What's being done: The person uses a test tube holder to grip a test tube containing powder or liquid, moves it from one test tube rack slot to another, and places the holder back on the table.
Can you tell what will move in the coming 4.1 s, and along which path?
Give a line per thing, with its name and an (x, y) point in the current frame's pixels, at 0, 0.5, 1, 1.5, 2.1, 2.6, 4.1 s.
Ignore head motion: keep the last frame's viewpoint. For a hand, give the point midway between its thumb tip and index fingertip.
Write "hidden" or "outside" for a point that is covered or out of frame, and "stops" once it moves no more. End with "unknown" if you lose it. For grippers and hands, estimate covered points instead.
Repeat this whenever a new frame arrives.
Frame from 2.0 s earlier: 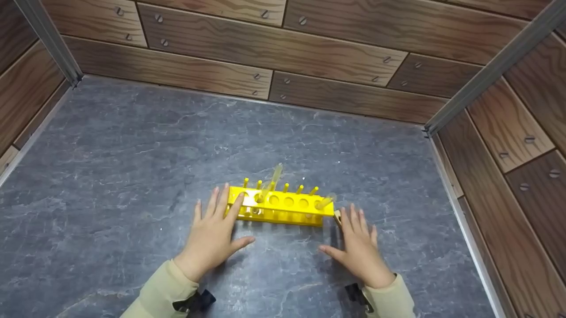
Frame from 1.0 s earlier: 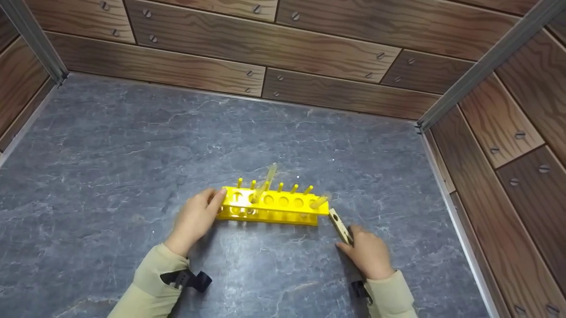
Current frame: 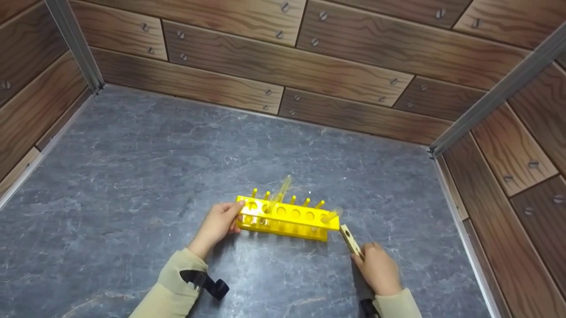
wooden test tube holder clamp: (352, 243) (357, 237) (355, 233) (359, 231) (360, 227) (361, 226) (359, 217)
right hand: (364, 258) (367, 248) (365, 245) (366, 242) (368, 240) (370, 239) (368, 231)

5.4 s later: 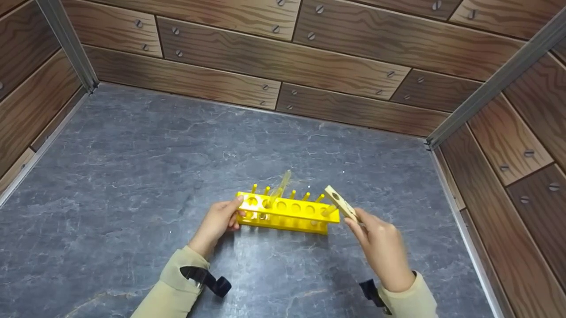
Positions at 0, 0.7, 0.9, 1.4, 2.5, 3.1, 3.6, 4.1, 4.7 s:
wooden test tube holder clamp: (342, 204) (331, 204) (329, 204) (321, 204) (306, 200) (296, 196) (290, 196) (287, 195) (285, 196)
right hand: (353, 219) (342, 218) (341, 217) (333, 218) (318, 214) (310, 213) (303, 212) (301, 213) (299, 213)

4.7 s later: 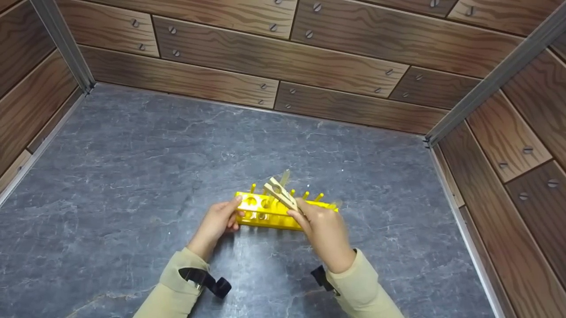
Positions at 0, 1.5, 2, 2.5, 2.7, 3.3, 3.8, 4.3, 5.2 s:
wooden test tube holder clamp: (284, 196) (281, 201) (281, 200) (280, 202) (279, 202) (278, 204) stops
right hand: (298, 213) (298, 219) (298, 220) (296, 219) (296, 220) (295, 222) stops

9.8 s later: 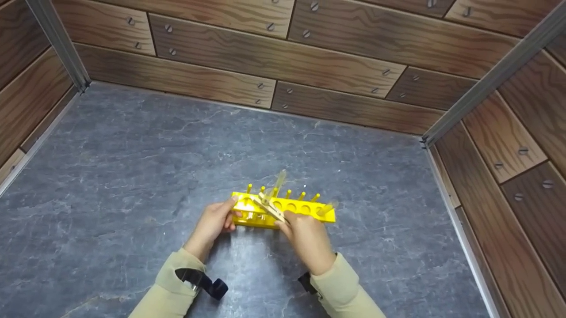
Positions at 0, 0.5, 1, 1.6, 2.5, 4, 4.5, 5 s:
wooden test tube holder clamp: (272, 210) (273, 209) (273, 207) (275, 205) (277, 203) (281, 202) (284, 203) (290, 204)
clear glass test tube: (264, 201) (265, 199) (266, 198) (267, 196) (270, 195) (273, 193) (277, 194) (282, 196)
right hand: (288, 226) (289, 224) (289, 224) (291, 225) (294, 224) (298, 224) (302, 226) (305, 226)

